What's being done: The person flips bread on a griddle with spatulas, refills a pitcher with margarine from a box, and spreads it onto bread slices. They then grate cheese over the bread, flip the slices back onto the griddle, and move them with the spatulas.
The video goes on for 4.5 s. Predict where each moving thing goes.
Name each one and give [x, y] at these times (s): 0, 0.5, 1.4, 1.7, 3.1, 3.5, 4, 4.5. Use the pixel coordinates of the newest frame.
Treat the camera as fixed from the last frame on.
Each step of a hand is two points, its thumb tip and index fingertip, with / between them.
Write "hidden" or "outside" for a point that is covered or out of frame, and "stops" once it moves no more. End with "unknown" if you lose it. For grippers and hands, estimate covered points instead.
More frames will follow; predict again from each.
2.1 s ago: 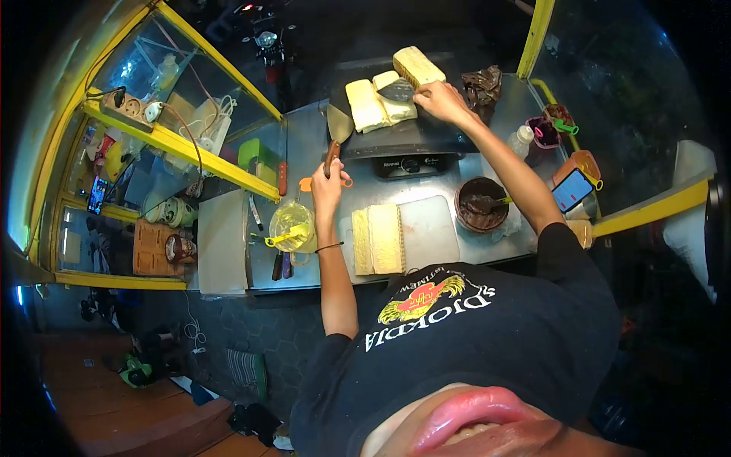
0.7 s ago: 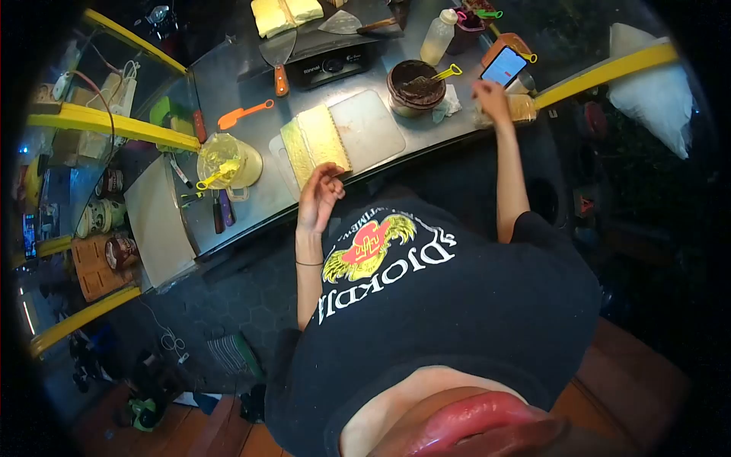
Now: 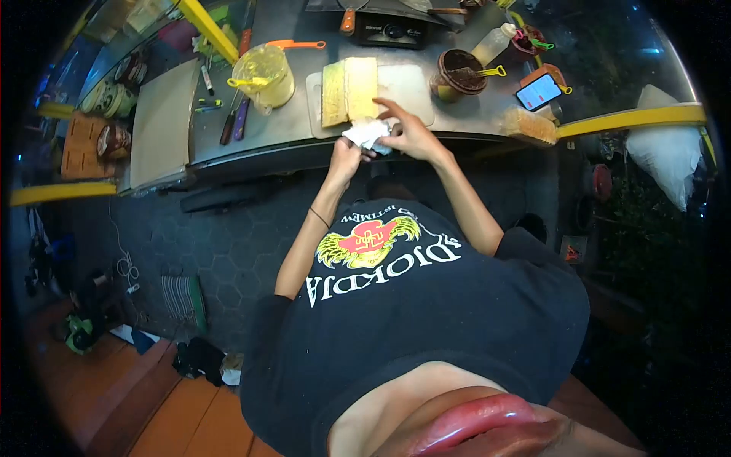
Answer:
metal spatula with dark wooden handle: [427, 7] [427, 7] [427, 7] [422, 3] [297, 411] [219, 426] [265, 406] [297, 394]
crumpled white tissue: [368, 135] [340, 143] [411, 67] [405, 71] hidden hidden hidden hidden
plastic margarine pitcher with yellow spreader: [264, 77] [264, 77] [264, 77] [264, 77] [312, 388] [307, 404] [315, 422] [313, 405]
left hand: [363, 134]/[370, 130] [350, 138]/[357, 134] [294, 88]/[287, 93] [265, 88]/[261, 92] [333, 405]/[332, 396] [331, 413]/[333, 407] [335, 428]/[333, 424] [324, 407]/[320, 403]
right hand: [381, 139]/[376, 99] [354, 136]/[340, 122] [417, 55]/[416, 43] [444, 1]/[459, 1] [289, 425]/[291, 436] [221, 431]/[223, 428] [261, 414]/[261, 409] [295, 399]/[292, 397]

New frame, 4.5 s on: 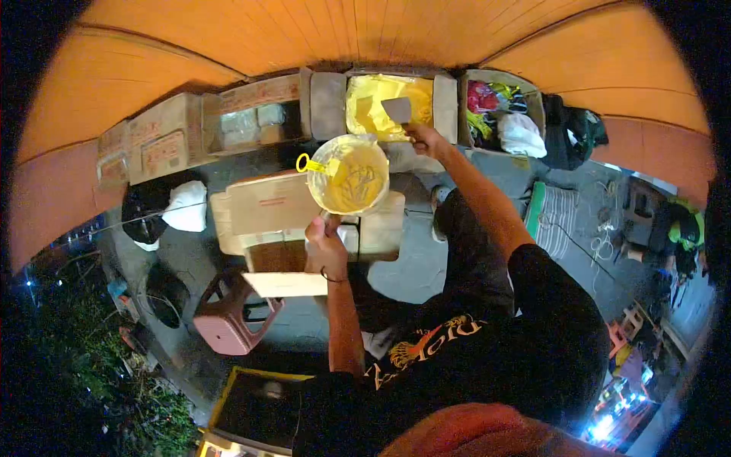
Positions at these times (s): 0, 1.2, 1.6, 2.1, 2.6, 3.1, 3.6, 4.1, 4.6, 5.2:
metal spatula with dark wooden handle: [402, 117] [373, 97] [367, 96] [381, 109] [387, 103] [391, 107] [409, 103] [413, 108] [420, 81] [403, 92]
plastic margarine pitcher with yellow spreader: [348, 175] [364, 163] [362, 163] [361, 163] [361, 162] [360, 162] [359, 154] [385, 135] [357, 142] [356, 149]
left hand: [309, 216]/[323, 212] [345, 197]/[356, 203] [340, 199]/[353, 203] [338, 198]/[353, 203] [339, 198]/[354, 204] [344, 195]/[356, 202] [358, 183]/[370, 188] [392, 166]/[398, 171] [350, 176]/[359, 184] [348, 179]/[356, 191]
right hand: [405, 123]/[408, 131] [377, 99]/[378, 102] [371, 93]/[369, 97] [383, 108]/[382, 112] [392, 106]/[390, 108] [393, 109]/[392, 115] [419, 109]/[424, 116] [432, 119]/[434, 117] [440, 87]/[442, 77] [417, 87]/[420, 83]

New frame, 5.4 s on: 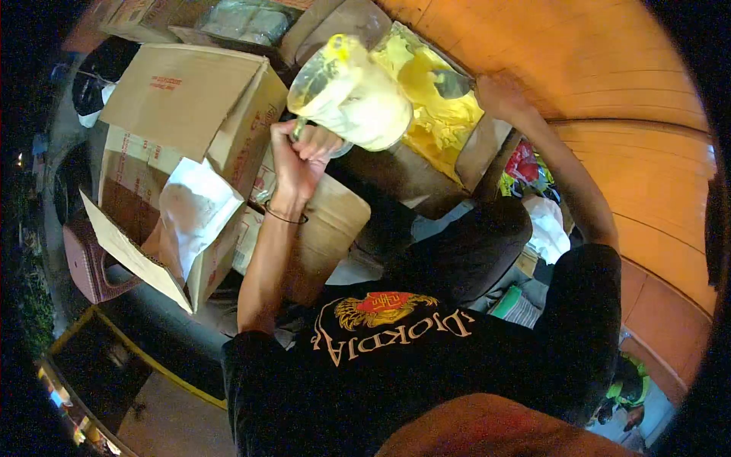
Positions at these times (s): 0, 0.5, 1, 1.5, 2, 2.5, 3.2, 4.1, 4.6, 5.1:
metal spatula with dark wooden handle: [457, 85] [462, 88] [439, 77] [450, 87] [436, 100] [424, 96] [648, 39] hidden hidden hidden
plastic margarine pitcher with yellow spreader: [351, 96] [348, 96] [334, 102] [334, 102] [334, 101] [334, 101] outside hidden hidden hidden
left hand: [294, 120]/[297, 150] [293, 127]/[293, 161] [286, 139]/[284, 167] [284, 134]/[281, 164] [283, 134]/[283, 162] [279, 132]/[280, 162] [288, 50]/[265, 148] unknown
right hand: [482, 88]/[489, 87] [489, 89]/[495, 88] [448, 86]/[452, 89] [453, 91]/[460, 90] [438, 98]/[438, 100] [430, 89]/[424, 94] unknown

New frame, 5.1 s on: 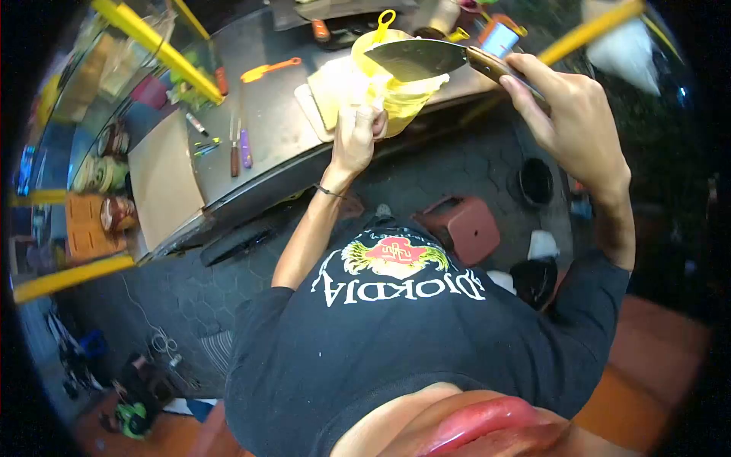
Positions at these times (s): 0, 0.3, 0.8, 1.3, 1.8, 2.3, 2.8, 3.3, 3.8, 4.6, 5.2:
metal spatula with orange-brown handle: [318, 23] [318, 23] [318, 23] [318, 23] [318, 23] [318, 23] [321, 10] outside outside outside outside
metal spatula with dark wooden handle: [440, 58] outside outside outside outside outside outside outside outside outside outside
plastic margarine pitcher with yellow spreader: [394, 80] [315, 44] [285, 34] [265, 52] [265, 81] [272, 67] stops
left hand: [375, 97]/[372, 129] [318, 45]/[321, 76] [297, 14]/[304, 42] [249, 60]/[259, 82] [257, 96]/[271, 112] [284, 70]/[294, 67] [331, 14]/[340, 24] outside/[370, 4] outside outside outside
right hand: [514, 82]/[521, 68] outside outside outside outside outside outside outside outside outside outside

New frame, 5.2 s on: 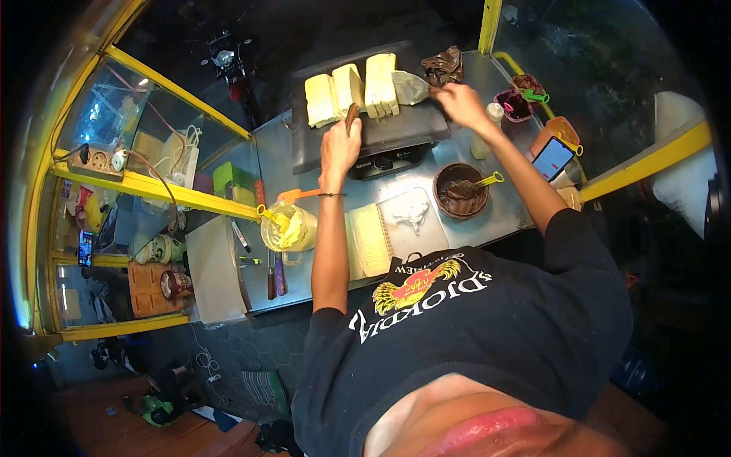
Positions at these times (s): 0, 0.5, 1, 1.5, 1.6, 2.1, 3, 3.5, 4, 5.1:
metal spatula with orange-brown handle: [353, 107] [362, 100] [363, 97] [322, 101] [290, 116] [296, 146] [283, 143] [305, 139] [315, 129] [325, 151]
metal spatula with dark wooden handle: [418, 88] [419, 83] [420, 80] [425, 53] [407, 57] [410, 114] [402, 106] [361, 95] [401, 86] [411, 120]
stacked sliced bread loaf: [382, 85] [394, 75] [395, 75] [381, 69] stops
split buttered bread loaf: [333, 95] [333, 95] [333, 95] [333, 95] [333, 95] [347, 117] [337, 111] [325, 107] [346, 84] [346, 84]
left hand: [358, 116]/[352, 124] [359, 116]/[354, 123] [365, 110]/[356, 117] [320, 118]/[321, 127] [295, 129]/[298, 140] [289, 161]/[293, 174] [276, 164]/[285, 171] [310, 155]/[308, 168] [319, 149]/[323, 158] [314, 192]/[336, 193]
right hand: [439, 90]/[443, 90] [426, 73]/[424, 78] [427, 72]/[428, 74] [436, 64]/[435, 55] [429, 71]/[425, 64] [427, 101]/[423, 103] [434, 86]/[427, 91] [377, 98]/[377, 96] [419, 87]/[415, 83] [443, 125]/[442, 114]

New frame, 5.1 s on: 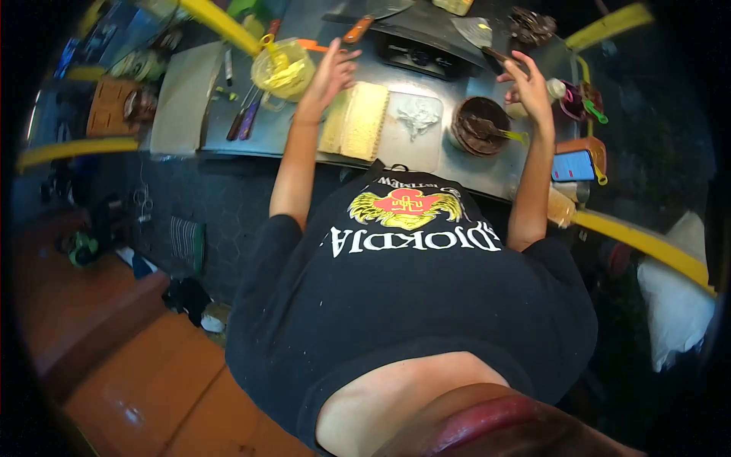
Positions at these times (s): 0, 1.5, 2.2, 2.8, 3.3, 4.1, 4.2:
metal spatula with dark wooden handle: [479, 38] [464, 31] [464, 31] [464, 31] [464, 31] hidden hidden
metal hand grater: hidden hidden [167, 76] [144, 133] [165, 81] [351, 109] [352, 115]
pale block of cheese: hidden hidden hidden hidden [182, 71] [349, 128] [364, 117]
left hand: [338, 42]/[359, 56] [201, 64]/[212, 67] [165, 98]/[169, 109] [146, 154]/[153, 162] [161, 111]/[172, 107] [333, 136]/[334, 140] [341, 143]/[339, 146]
right hand: [511, 60]/[513, 53] [211, 133]/[215, 121] [168, 85]/[173, 81] [233, 24]/[238, 18] [182, 61]/[183, 66] [346, 118]/[361, 116] [357, 110]/[369, 111]

